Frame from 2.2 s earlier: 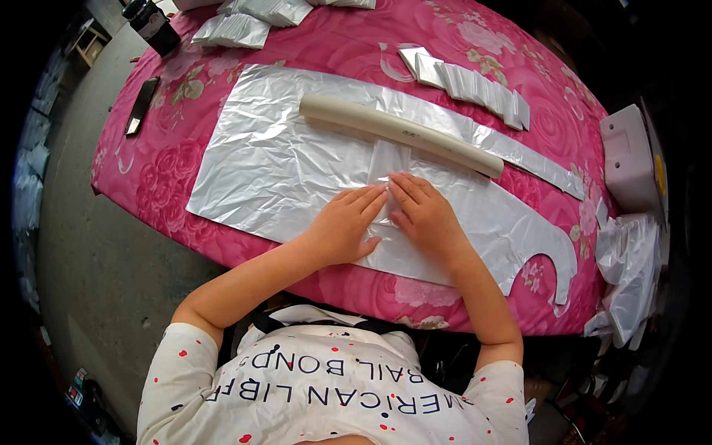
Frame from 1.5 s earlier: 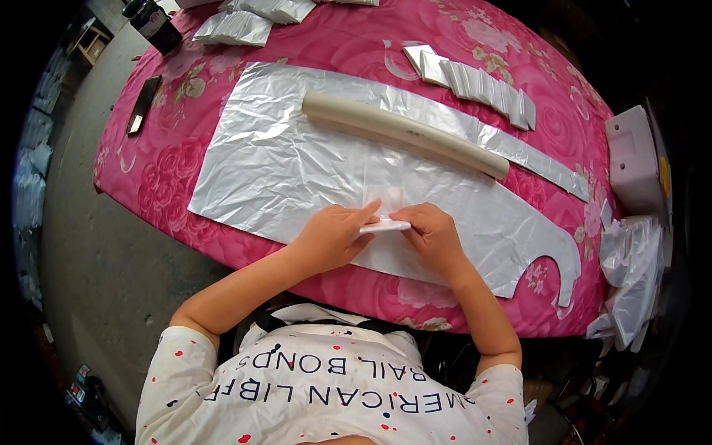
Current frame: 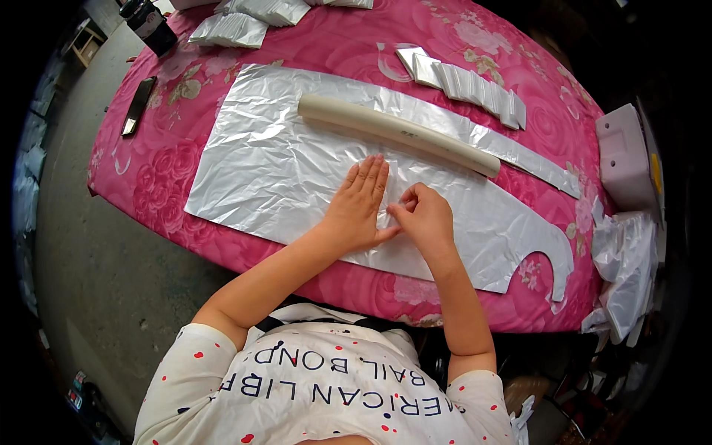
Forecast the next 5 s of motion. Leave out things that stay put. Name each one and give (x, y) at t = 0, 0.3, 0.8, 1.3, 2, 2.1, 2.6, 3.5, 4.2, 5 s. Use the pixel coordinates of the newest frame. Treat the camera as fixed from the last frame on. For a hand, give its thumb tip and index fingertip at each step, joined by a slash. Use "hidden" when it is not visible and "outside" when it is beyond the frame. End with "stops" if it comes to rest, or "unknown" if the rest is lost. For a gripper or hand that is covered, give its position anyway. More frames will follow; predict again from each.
cream plastic tube: (400, 130) (400, 130) (400, 130) (400, 130) (394, 136) (403, 148) (439, 200) (459, 213) (442, 214) (445, 215)
thin white plastic apron: (382, 204) (366, 192) (392, 179) (416, 167) (521, 115) stops
thin white plastic apron: (323, 172) (323, 172) (323, 172) (323, 172) (323, 172) (323, 172) (323, 172) (461, 194) (378, 182) (404, 183)
left hand: (398, 225)/(383, 164) (379, 213)/(357, 158) (279, 292)/(290, 298) (303, 270)/(306, 246) (338, 268)/(345, 245) (355, 257)/(366, 232) (428, 257)/(437, 202) (448, 271)/(463, 222) (257, 142)/(266, 129) (413, 247)/(423, 208)
right hand: (393, 209)/(405, 200) (379, 187)/(383, 164) (263, 284)/(262, 242) (434, 170)/(436, 165) (455, 155)/(460, 131) (450, 192)/(457, 161) (434, 261)/(450, 233) (526, 258)/(533, 261) (401, 311)/(423, 309) (429, 223)/(436, 243)

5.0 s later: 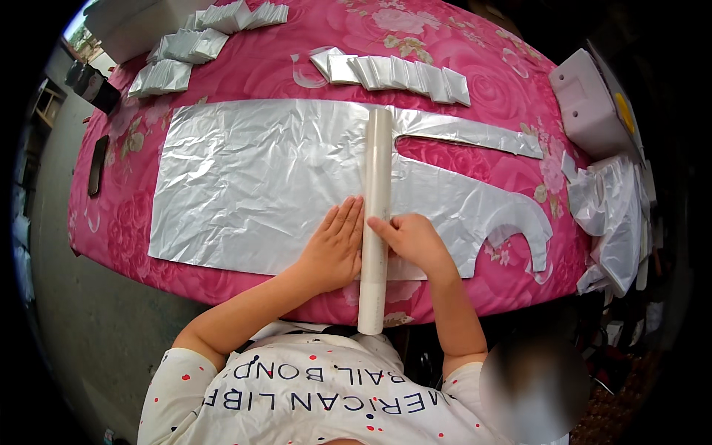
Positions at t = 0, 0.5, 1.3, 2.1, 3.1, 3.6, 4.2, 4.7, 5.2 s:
cream plastic tube: (377, 211) (377, 208) (377, 208) (335, 202) (172, 197) (223, 172) (283, 192) (295, 247) (287, 263)
thin white plastic apron: (323, 189) (324, 183) (310, 177) (296, 181) (180, 174) (236, 131) (295, 162) (309, 225) (300, 244)
left hand: (360, 248)/(362, 208) (357, 248)/(362, 209) (371, 245)/(365, 205) (262, 107)/(284, 107) (199, 281)/(168, 256) (234, 280)/(250, 265) (258, 245)/(283, 248) (262, 316)/(271, 307) (261, 329)/(268, 316)
right hand: (369, 221)/(387, 239) (480, 125)/(472, 114) (219, 218)/(224, 175) (320, 249)/(308, 201) (158, 194)/(179, 151) (186, 161)/(210, 134) (258, 192)/(275, 180) (367, 129)/(369, 127) (342, 174)/(350, 183)

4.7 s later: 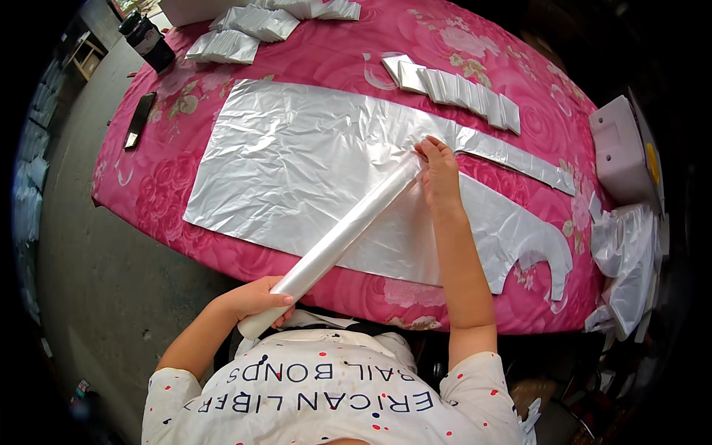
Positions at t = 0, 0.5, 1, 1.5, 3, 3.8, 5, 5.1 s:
cream plastic tube: (339, 238) (328, 253) (291, 295) (354, 242) (398, 225) (401, 142) stops
thin white plastic apron: (358, 219) (346, 236) (434, 195) (386, 190) (388, 200) (380, 217) (391, 190) (391, 190)
left hand: (295, 301)/(303, 294) (291, 313)/(297, 303) (244, 346)/(256, 327) (310, 241)/(321, 217) (361, 313)/(385, 268) (352, 284)/(376, 272) (377, 256)/(383, 212) (376, 249)/(384, 207)
right hand: (427, 139)/(426, 137) (398, 176)/(403, 186) (496, 146)/(493, 152) (431, 128)/(431, 136) (414, 242)/(407, 213) (402, 252)/(379, 232) (395, 216)/(411, 188) (396, 219)/(402, 190)

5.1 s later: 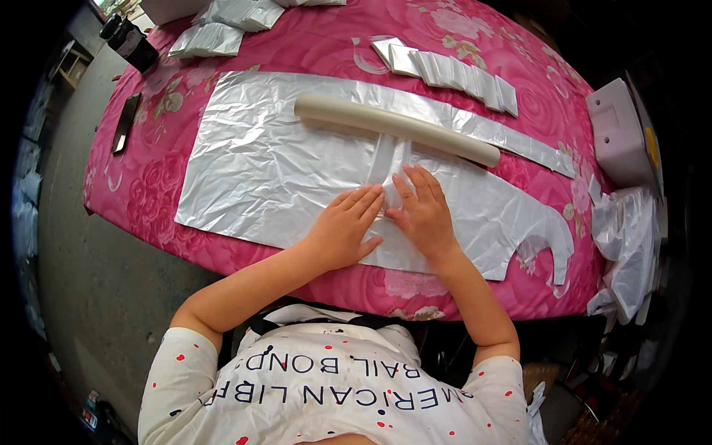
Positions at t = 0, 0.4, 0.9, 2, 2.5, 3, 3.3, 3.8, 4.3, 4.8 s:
thin white plastic apron: (389, 178) (393, 190) (386, 199) (389, 187) (381, 180) (428, 143) (453, 124) (487, 98) (480, 98) hidden
bunch of folded white plastic aprons: (447, 72) (447, 72) (447, 72) (447, 72) (447, 72) (447, 72) (447, 72) (447, 72) (435, 79) (425, 69)
left hand: (376, 239)/(382, 195) (364, 215)/(381, 197) (370, 219)/(374, 188) (402, 220)/(385, 160) (389, 217)/(365, 155) (268, 295)/(281, 299) (275, 303)/(279, 304) (316, 131)/(317, 109) (388, 52)/(367, 56) (433, 63)/(424, 63)
right hand: (395, 207)/(400, 177) (411, 198)/(396, 182) (404, 208)/(402, 205) (394, 183)/(405, 196) (385, 198)/(395, 176) (272, 245)/(271, 209) (259, 304)/(250, 286) (498, 96)/(492, 97) (477, 91)/(491, 92) (424, 71)/(438, 78)

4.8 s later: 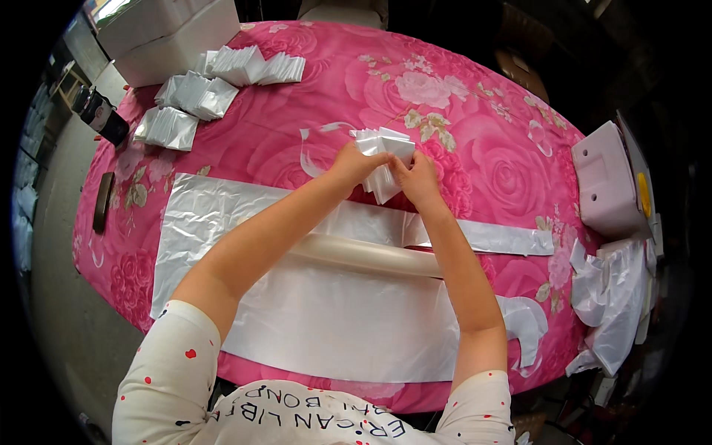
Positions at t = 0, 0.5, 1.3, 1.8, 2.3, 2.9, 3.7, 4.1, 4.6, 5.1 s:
bunch of folded white plastic aprons: (384, 159) (346, 302) (341, 334) (337, 340) (359, 331) (355, 333) (358, 310) (235, 106) stops
left hand: (392, 153)/(384, 148) (347, 334)/(334, 259) (342, 349)/(327, 290) (353, 344)/(323, 296) (352, 354)/(345, 300) (349, 356)/(335, 298) (336, 328)/(345, 292) (233, 117)/(225, 112) (243, 110)/(211, 91) (229, 124)/(254, 93)
right hand: (384, 159)/(401, 162) (341, 340)/(377, 259) (327, 375)/(374, 303) (351, 353)/(344, 308) (361, 339)/(371, 305) (359, 340)/(375, 294) (354, 330)/(377, 285) (355, 328)/(370, 288) (357, 323)/(364, 293) (361, 323)/(364, 298)

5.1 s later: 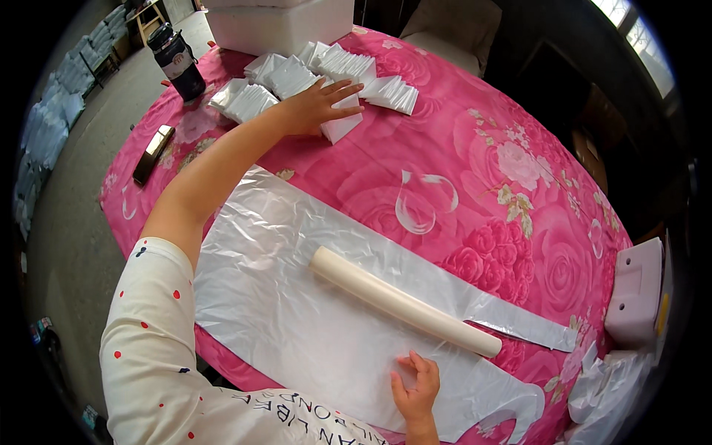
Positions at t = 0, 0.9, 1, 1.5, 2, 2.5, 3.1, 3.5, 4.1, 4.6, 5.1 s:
cream plastic tube: (404, 306) (404, 306) (404, 306) (404, 306) (404, 306) (428, 303) (417, 371) (423, 375) (414, 377) (411, 386) (410, 392)
thin white plastic apron: (339, 311) (339, 311) (339, 311) (339, 311) (339, 311) (339, 311) (339, 311) (339, 311) (339, 311) (375, 331) (369, 299)
left hand: (321, 129)/(361, 108) (320, 93)/(297, 109) (320, 93)/(299, 110) (313, 118)/(294, 121) unknown
right hand: (394, 373)/(409, 353) (396, 371)/(408, 353) (396, 371)/(408, 353) (396, 369)/(408, 353) (401, 363)/(412, 347) (452, 341)/(468, 318) (418, 399)/(439, 380) (523, 411)/(540, 405) (508, 392)/(527, 382) (489, 414)/(496, 418) (358, 439)/(389, 431)

